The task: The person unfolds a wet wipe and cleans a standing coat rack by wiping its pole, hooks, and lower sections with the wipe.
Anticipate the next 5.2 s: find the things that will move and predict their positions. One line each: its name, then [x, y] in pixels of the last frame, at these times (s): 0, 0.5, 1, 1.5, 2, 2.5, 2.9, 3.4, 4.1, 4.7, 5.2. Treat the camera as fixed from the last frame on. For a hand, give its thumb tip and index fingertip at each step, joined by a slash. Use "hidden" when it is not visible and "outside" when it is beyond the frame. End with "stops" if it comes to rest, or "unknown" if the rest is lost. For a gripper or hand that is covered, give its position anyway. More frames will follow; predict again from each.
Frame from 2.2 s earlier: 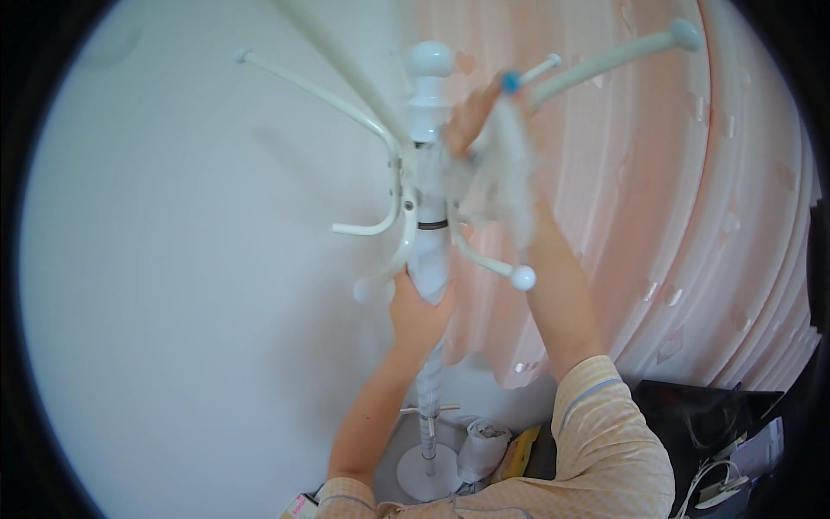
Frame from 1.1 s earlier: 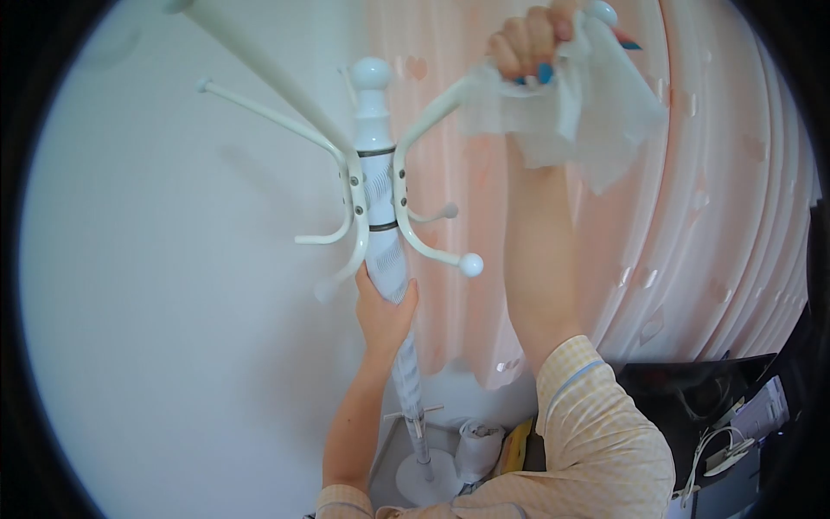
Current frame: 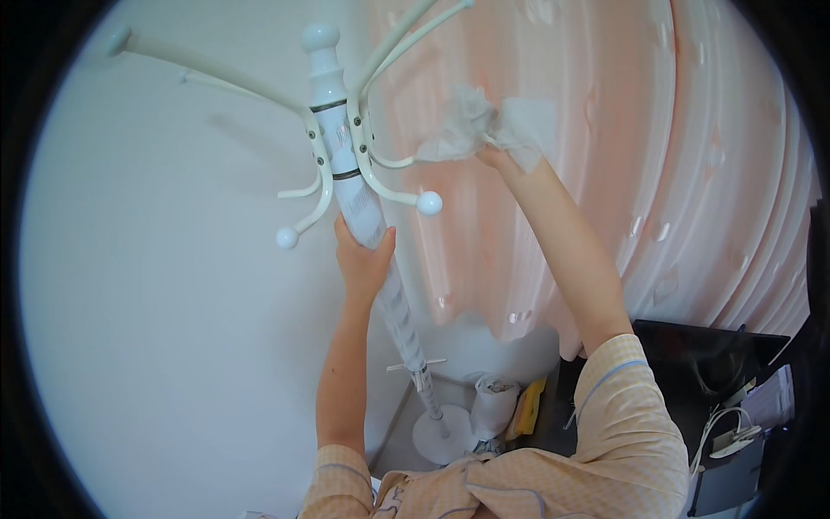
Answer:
white wet wipe: [482, 130] [486, 187] [438, 221] [462, 215] [396, 212] [442, 222] [478, 204] [514, 268] [506, 284] [540, 241] outside
white standing coat rack: [361, 210] [371, 209] [378, 215] [379, 213] [375, 210] [375, 211] [365, 205] stops
left hand: [392, 231]/[352, 207] [390, 233]/[375, 212] [401, 240]/[382, 209] [399, 243]/[385, 210] [391, 241]/[376, 205] [395, 241]/[377, 205] [387, 234]/[364, 208] [512, 297]/[504, 268] [495, 252]/[487, 238] [470, 215]/[470, 216] [395, 234]/[399, 235]
right hand: [477, 71]/[470, 92] [485, 148]/[466, 163] [464, 149]/[455, 184] [443, 141]/[456, 173] [399, 180]/[422, 180] [380, 180]/[424, 188] [493, 168]/[464, 174] [539, 233]/[495, 214] [534, 245]/[490, 252] [580, 230]/[552, 210] outside

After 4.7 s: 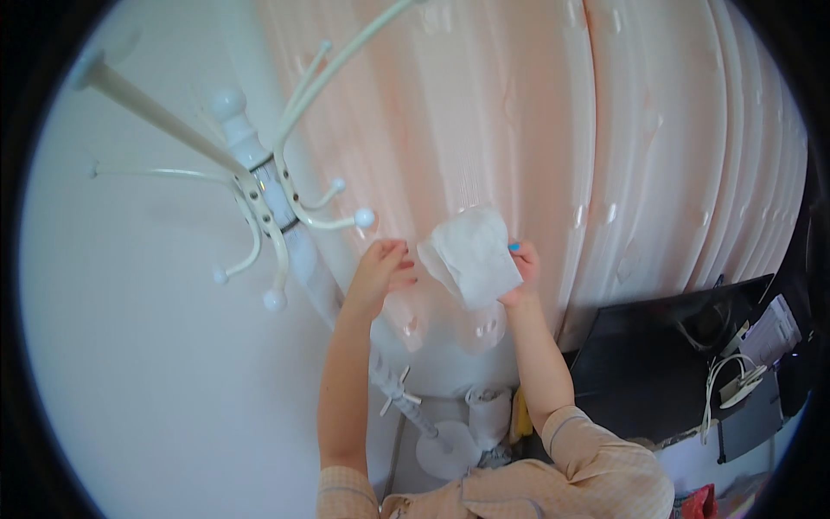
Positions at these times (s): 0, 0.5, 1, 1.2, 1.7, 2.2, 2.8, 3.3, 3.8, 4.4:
white wet wipe: [472, 256] outside [417, 45] [419, 38] [416, 42] [330, 118] [282, 136] [393, 54] [267, 149] [360, 65]
left hand: [402, 244]/[404, 244] [332, 278]/[337, 278] [325, 253]/[296, 250] [326, 255]/[300, 253] [326, 254]/[303, 251] [326, 254]/[303, 252] [327, 253]/[309, 255] [326, 255]/[301, 252] [327, 257]/[311, 254] [332, 256]/[308, 245]
right hand: [511, 236]/[479, 223] outside outside outside outside [343, 48]/[329, 75] [265, 102]/[267, 103] outside/[385, 16] [270, 112]/[271, 125] [384, 8]/[357, 30]

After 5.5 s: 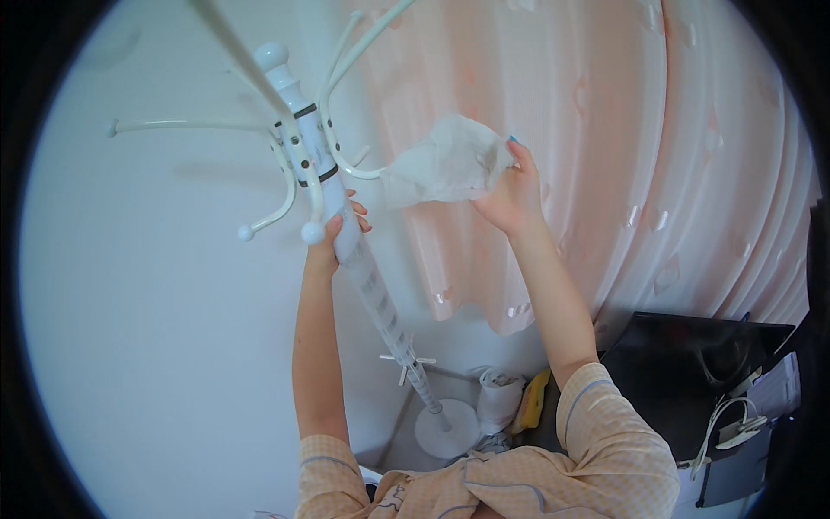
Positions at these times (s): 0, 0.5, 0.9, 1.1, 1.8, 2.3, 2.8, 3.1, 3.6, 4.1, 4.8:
white wet wipe: [450, 162] [477, 219] [449, 271] [442, 279] [446, 261] [485, 172] [352, 203] [406, 219] [427, 207] [386, 184] [443, 207]
left hand: [341, 216]/[353, 197] [347, 239]/[323, 226] [428, 253]/[421, 242] [421, 246]/[420, 246] [413, 235]/[421, 225] [355, 238]/[362, 236] [357, 221]/[335, 214] [363, 219]/[339, 219] [370, 221]/[341, 213] [364, 219]/[345, 213] [359, 219]/[338, 219]
right hand: [511, 139]/[472, 130] [531, 173]/[490, 171] [469, 214]/[433, 229] [459, 225]/[437, 246] [482, 270]/[431, 265] [488, 168]/[472, 164] [360, 191]/[388, 189] [346, 183]/[377, 168] [343, 187]/[380, 206] [368, 176]/[395, 178] [469, 172]/[451, 165]

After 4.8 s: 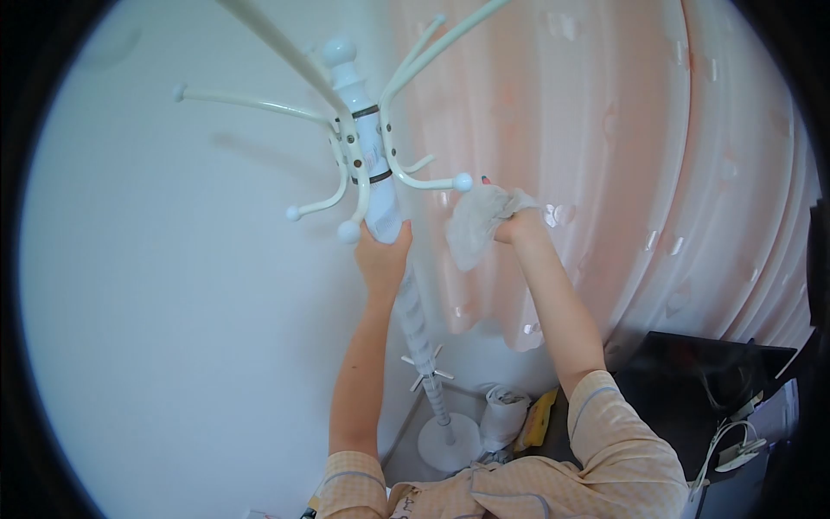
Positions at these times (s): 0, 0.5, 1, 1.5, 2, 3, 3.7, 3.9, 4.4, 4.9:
white wet wipe: [480, 221] outside outside outside outside [409, 50] [406, 58] [389, 96] [417, 41] outside
left hand: [404, 223]/[382, 221] [409, 224]/[379, 215] [408, 226]/[380, 220] [409, 227]/[389, 221] [407, 227]/[390, 221] [411, 231]/[392, 219] stops
right hand: [506, 190]/[490, 181] outside outside outside outside [407, 18]/[396, 42] [405, 37]/[393, 63] [377, 97]/[365, 93] [426, 15]/[417, 31] outside

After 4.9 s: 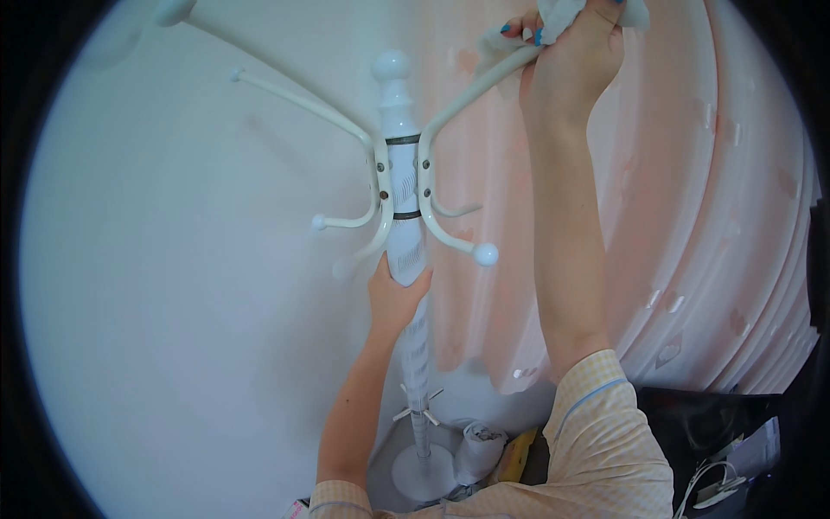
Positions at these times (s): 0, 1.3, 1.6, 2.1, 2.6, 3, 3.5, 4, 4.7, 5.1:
white wet wipe: [555, 21] [535, 19] [463, 113] [531, 253] [524, 319] [515, 328] [510, 330] [503, 273] [496, 257] [493, 249]
white standing coat rack: [406, 249] [404, 251] [402, 253] [417, 255] [455, 269] [455, 269] [455, 269] [455, 269] [427, 257] [414, 254]
left hand: [427, 271]/[407, 255] [422, 272]/[410, 260] [421, 272]/[413, 262] [423, 274]/[416, 257] [487, 321]/[484, 314] [477, 315]/[467, 317] [492, 344]/[482, 336] [464, 276]/[458, 271] [410, 267]/[384, 260] [425, 266]/[396, 255]
right hand: outside outside/[548, 13] [497, 79]/[460, 83] [567, 222]/[512, 206] [539, 285]/[495, 278] [549, 296]/[513, 302] [524, 326]/[511, 306] [516, 204]/[504, 206] [425, 240]/[461, 232] [429, 215]/[451, 233]

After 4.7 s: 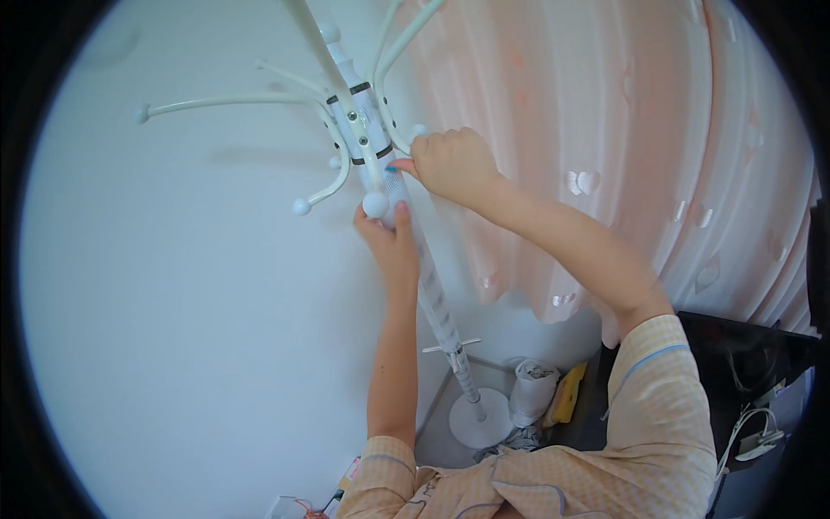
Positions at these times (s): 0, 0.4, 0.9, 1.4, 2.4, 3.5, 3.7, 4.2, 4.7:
white wet wipe: [474, 179] [472, 172] [434, 191] [522, 153] outside [386, 97] [384, 90] outside [407, 96]
left hand: [390, 207]/[365, 205] [408, 203]/[381, 198] [406, 205]/[379, 199] [403, 203]/[380, 197] [397, 206]/[383, 199] stops
right hand: [398, 177]/[435, 161] [393, 151]/[429, 165] [430, 129]/[442, 151] [515, 124]/[509, 136] outside [371, 25]/[370, 50] [371, 11]/[377, 39] outside outside/[400, 33]

